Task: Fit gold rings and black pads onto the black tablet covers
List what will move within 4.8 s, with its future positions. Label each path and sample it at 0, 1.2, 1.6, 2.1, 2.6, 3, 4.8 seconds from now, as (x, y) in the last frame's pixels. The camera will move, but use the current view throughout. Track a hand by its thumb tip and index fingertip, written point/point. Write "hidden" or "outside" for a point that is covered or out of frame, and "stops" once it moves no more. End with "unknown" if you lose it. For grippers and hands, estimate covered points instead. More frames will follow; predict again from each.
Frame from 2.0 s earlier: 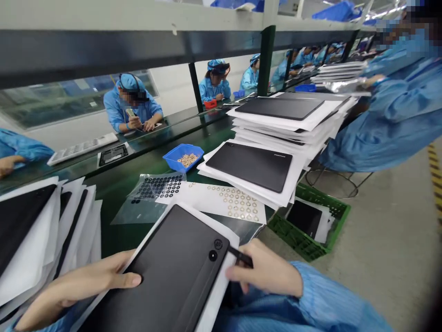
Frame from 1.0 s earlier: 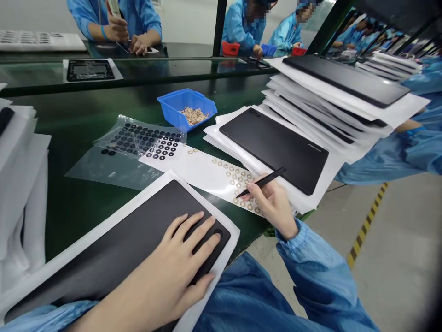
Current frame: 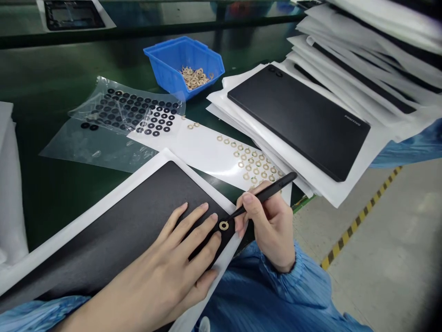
black tweezers: (262, 196) (278, 208) (280, 212) (281, 207) (203, 23) (134, 19) (79, 77)
small gold ring: (224, 225) (225, 224) (224, 224) (233, 237) (189, 66) hidden hidden
left hand: (214, 265)/(222, 239) (219, 257)/(225, 226) (215, 256)/(223, 227) (218, 260)/(225, 222) (205, 252)/(212, 226) (78, 141)/(52, 127) (60, 117)/(43, 111)
right hand: (243, 192)/(246, 202) (254, 209)/(253, 211) (249, 214)/(251, 216) (272, 208)/(266, 212) (190, 19)/(194, 25) (125, 32)/(131, 50) (61, 99)/(77, 106)

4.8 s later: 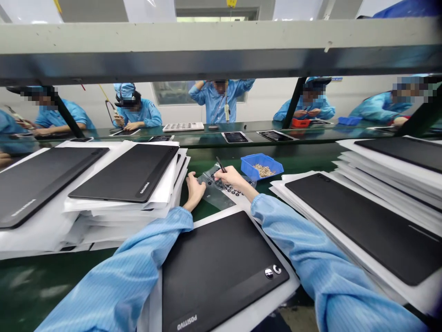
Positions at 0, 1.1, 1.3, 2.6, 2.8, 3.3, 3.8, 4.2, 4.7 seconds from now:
black tweezers: (222, 167) (287, 253) (282, 253) (325, 275) (323, 272) (320, 271) (317, 263) (314, 260) (317, 263)
left hand: (204, 177)/(198, 173) (258, 249)/(261, 254) (258, 250)/(260, 255) (258, 270)/(276, 272) (257, 271)/(276, 273) (258, 271)/(275, 274) (258, 272)/(277, 273) (258, 272)/(275, 274) (259, 271)/(271, 275)
right hand: (213, 172)/(214, 175) (287, 273)/(285, 273) (284, 271)/(287, 273) (287, 263)/(290, 267) (285, 262)/(290, 269) (285, 260)/(292, 269) (284, 261)/(286, 259) stops

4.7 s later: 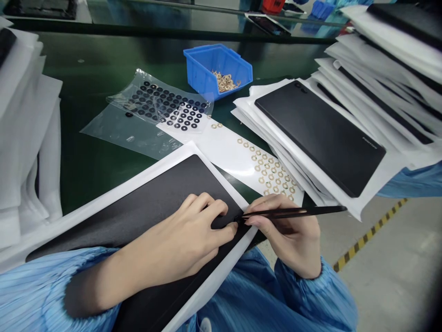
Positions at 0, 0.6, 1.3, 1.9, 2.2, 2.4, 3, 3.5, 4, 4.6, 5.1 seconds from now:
black tablet cover on white foam sheet: (145, 235) (145, 235) (145, 235) (145, 235) (177, 229) (190, 226) hidden hidden hidden hidden hidden
black tweezers: (291, 212) (291, 211) (171, 108) (205, 130) (195, 137) (210, 116) (247, 97) (209, 121) (278, 130) (262, 120) (266, 120)
left hand: (217, 235)/(232, 230) (217, 229)/(222, 229) (219, 230)/(219, 231) (163, 179)/(163, 169) (163, 174)/(156, 160) (164, 173)/(153, 186) unknown
right hand: (248, 216)/(250, 216) (253, 218)/(253, 216) (149, 129)/(159, 132) (195, 141)/(207, 147) (189, 145)/(202, 150) (183, 130)/(201, 139) (217, 77)/(227, 115) (179, 131)/(202, 139) (268, 99)/(253, 144) (249, 119)/(250, 125) (251, 115)/(256, 123)

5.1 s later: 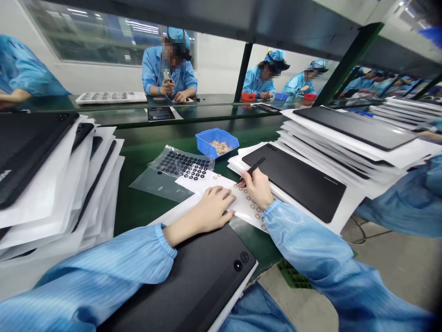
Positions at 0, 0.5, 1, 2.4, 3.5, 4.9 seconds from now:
black tweezers: (251, 172) (275, 233) (275, 231) (280, 233) (288, 220) (162, 170)
small gold ring: (235, 186) (249, 256) (249, 253) (247, 253) (255, 243) hidden
left hand: (234, 212)/(236, 200) (229, 233)/(237, 226) (230, 278)/(249, 271) (238, 275)/(248, 258) (235, 270)/(243, 259) (150, 162)/(147, 163)
right hand: (240, 169)/(245, 173) (263, 228)/(262, 239) (262, 229)/(263, 240) (266, 232)/(264, 239) (277, 222)/(270, 229) (160, 172)/(160, 166)

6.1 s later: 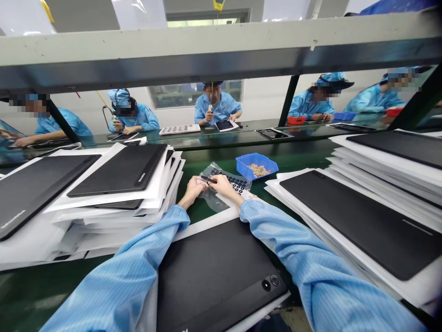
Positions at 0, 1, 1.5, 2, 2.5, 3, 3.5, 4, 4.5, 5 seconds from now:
black tweezers: (209, 180) (252, 209) (289, 264) (280, 266) (329, 284) (323, 282) (322, 281) (319, 277) (320, 279) (317, 271)
round black pad: hidden (244, 225) (276, 281) stops
left hand: (205, 178)/(204, 178) (216, 193)/(212, 178) (251, 256)/(256, 256) (252, 257)/(256, 259) (254, 277)/(278, 280) (256, 276)/(278, 279) (255, 274)/(275, 278) stops
right hand: (205, 182)/(207, 180) (247, 223)/(249, 227) (278, 275)/(285, 285) (280, 279)/(295, 284) (298, 265)/(291, 277) (282, 268)/(287, 276) (281, 269)/(286, 277) (281, 269)/(287, 276) (280, 269)/(286, 277) (285, 275)/(283, 268)

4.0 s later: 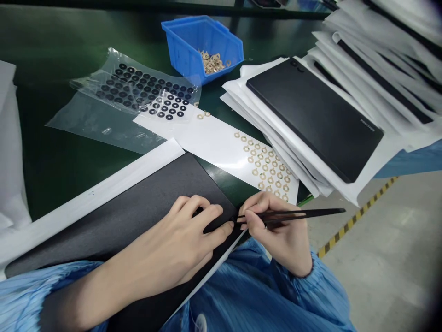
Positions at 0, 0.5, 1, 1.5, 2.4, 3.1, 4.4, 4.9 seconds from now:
black tablet cover on white foam sheet: (131, 240) (131, 240) (131, 240) (131, 240) (131, 240) (131, 240) (156, 239) hidden
black tweezers: (291, 215) (292, 217) (288, 209) (291, 207) (303, 207) (125, 95) (185, 128) hidden
left hand: (210, 233)/(234, 225) (210, 234)/(234, 224) (209, 234)/(234, 225) (210, 232)/(226, 227) (211, 234)/(220, 230) (214, 239)/(216, 235) (126, 172)/(123, 171) unknown
right hand: (243, 213)/(251, 221) (241, 213)/(249, 222) (246, 217)/(248, 215) (249, 218)/(252, 218) (254, 217)/(258, 219) (102, 121)/(117, 122) (157, 157)/(175, 139) unknown

